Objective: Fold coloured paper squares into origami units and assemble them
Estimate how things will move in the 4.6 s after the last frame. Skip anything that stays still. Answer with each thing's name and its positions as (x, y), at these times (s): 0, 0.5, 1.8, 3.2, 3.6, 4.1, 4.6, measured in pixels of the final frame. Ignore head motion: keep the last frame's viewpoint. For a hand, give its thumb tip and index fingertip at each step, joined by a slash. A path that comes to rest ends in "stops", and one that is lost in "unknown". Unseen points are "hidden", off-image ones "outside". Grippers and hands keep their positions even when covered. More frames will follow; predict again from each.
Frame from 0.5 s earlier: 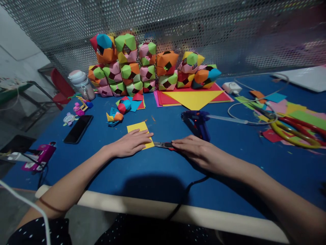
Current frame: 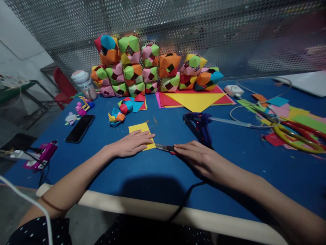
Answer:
red and black utility knife: (174, 150) (173, 154) (169, 162) (172, 157) (173, 164) (173, 167) (166, 161)
yellow paper sheet: (143, 136) (143, 137) (143, 140) (144, 144) (148, 146) (148, 145) (144, 149)
left hand: (147, 147)/(156, 143) (145, 146)/(155, 145) (142, 140)/(146, 130) (136, 133)/(143, 124) (148, 145)/(159, 142) (153, 152)/(162, 152) (151, 148)/(154, 146)
right hand: (187, 158)/(171, 150) (187, 162)/(170, 153) (184, 171)/(169, 161) (184, 164)/(170, 156) (187, 172)/(172, 162) (187, 177)/(171, 166) (181, 167)/(167, 160)

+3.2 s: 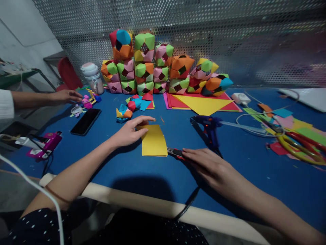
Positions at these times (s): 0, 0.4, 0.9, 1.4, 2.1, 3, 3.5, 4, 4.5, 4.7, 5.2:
red and black utility knife: (182, 155) (182, 163) (182, 165) (176, 158) (172, 161) (170, 164) (172, 169) (202, 166) (243, 163) (264, 161) (264, 161)
yellow paper sheet: (154, 141) (156, 143) (156, 143) (151, 146) (151, 146) (151, 145) (151, 145) (150, 143) (149, 141) (142, 136) (135, 116)
small folded yellow paper triangle: hidden hidden hidden hidden hidden hidden hidden hidden (154, 149) (154, 149) (154, 137)
left hand: (146, 130)/(154, 121) (157, 142)/(167, 140) (160, 150)/(169, 151) (159, 146)/(161, 144) (159, 146)/(160, 146) (159, 146)/(160, 146) (159, 144)/(161, 144) (146, 139)/(149, 129) (144, 136)/(149, 129) (138, 130)/(145, 124) (129, 113)/(131, 104)
right hand: (193, 163)/(179, 155) (196, 171)/(180, 161) (195, 176)/(179, 165) (189, 167)/(175, 158) (186, 171)/(169, 161) (184, 174)/(167, 164) (186, 178)/(168, 168) unknown

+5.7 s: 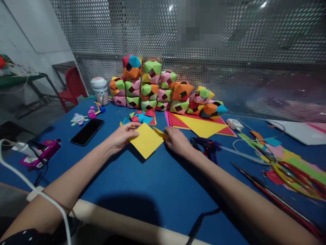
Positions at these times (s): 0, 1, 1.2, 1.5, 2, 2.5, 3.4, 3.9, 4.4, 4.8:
yellow paper sheet: (146, 140) (162, 158) (163, 160) (170, 165) (171, 172) (170, 174) stops
left hand: (141, 133)/(141, 126) (151, 153)/(153, 144) (152, 154)/(156, 148) (154, 149)/(157, 153) (153, 161)/(159, 159) (153, 163)/(157, 166) (153, 163)/(156, 167) (151, 164)/(155, 167) (150, 158)/(152, 161) (153, 162)/(155, 165)
right hand: (168, 137)/(163, 132) (172, 154)/(169, 148) (170, 155)/(167, 150) (170, 155)/(166, 152) (169, 158)/(168, 159) (175, 175)/(170, 176) (178, 178)/(169, 177) (178, 177)/(170, 178) (177, 182)/(169, 179) (178, 182)/(168, 178)

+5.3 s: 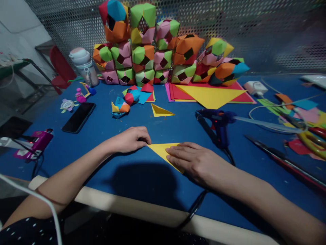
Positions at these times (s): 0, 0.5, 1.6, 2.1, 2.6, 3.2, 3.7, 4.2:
yellow paper sheet: (166, 152) (167, 152) (177, 150) (174, 155) (175, 156) (173, 151) (175, 155) (173, 136)
left hand: (147, 144)/(151, 147) (156, 141)/(164, 145) (173, 154)/(174, 154) (171, 156)/(171, 161) (173, 155)/(174, 159) (165, 158)/(155, 149) (168, 154)/(172, 144) (160, 140)/(164, 131)
right hand: (175, 163)/(166, 159) (175, 163)/(166, 159) (182, 167)/(166, 160) (181, 153)/(169, 143) (186, 150)/(176, 143) (183, 150)/(174, 147) (178, 149)/(173, 141) (180, 143)/(179, 127)

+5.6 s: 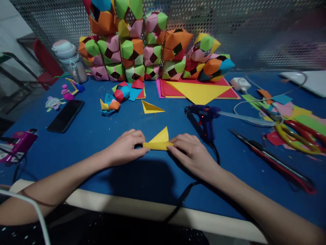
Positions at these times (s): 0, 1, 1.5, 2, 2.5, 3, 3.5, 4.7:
red and black utility knife: (266, 156) (266, 156) (266, 156) (266, 156) (266, 156) (266, 156) (266, 156) (281, 157)
left hand: (149, 148)/(146, 151) (149, 135)/(149, 136) (149, 136)/(148, 135) (149, 137)/(148, 136) (150, 137)/(150, 130) (150, 139)/(154, 144) (137, 140)/(145, 144) (148, 143)/(157, 136)
right hand: (170, 146)/(170, 152) (169, 144)/(173, 151) (168, 144)/(172, 150) (168, 144)/(170, 149) (168, 145)/(171, 149) (165, 148)/(156, 145) (173, 152)/(163, 152) (277, 169)/(269, 154)

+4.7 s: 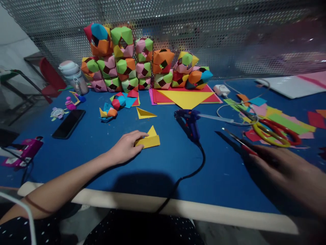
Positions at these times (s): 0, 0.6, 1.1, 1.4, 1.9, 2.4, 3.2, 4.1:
red and black utility knife: (255, 151) (184, 148) (175, 142) (175, 143) (176, 146) (176, 148) (175, 154) (170, 155)
left hand: (142, 145)/(149, 138) (146, 150)/(152, 142) (141, 143)/(146, 136) (140, 143)/(146, 139) (141, 144)/(147, 144) stops
right hand: (250, 161)/(244, 149) (184, 152)/(180, 146) (177, 147)/(172, 141) (177, 147)/(172, 141) (181, 151)/(173, 145) (180, 153)/(172, 147) (180, 160)/(172, 153) (176, 162)/(168, 153)

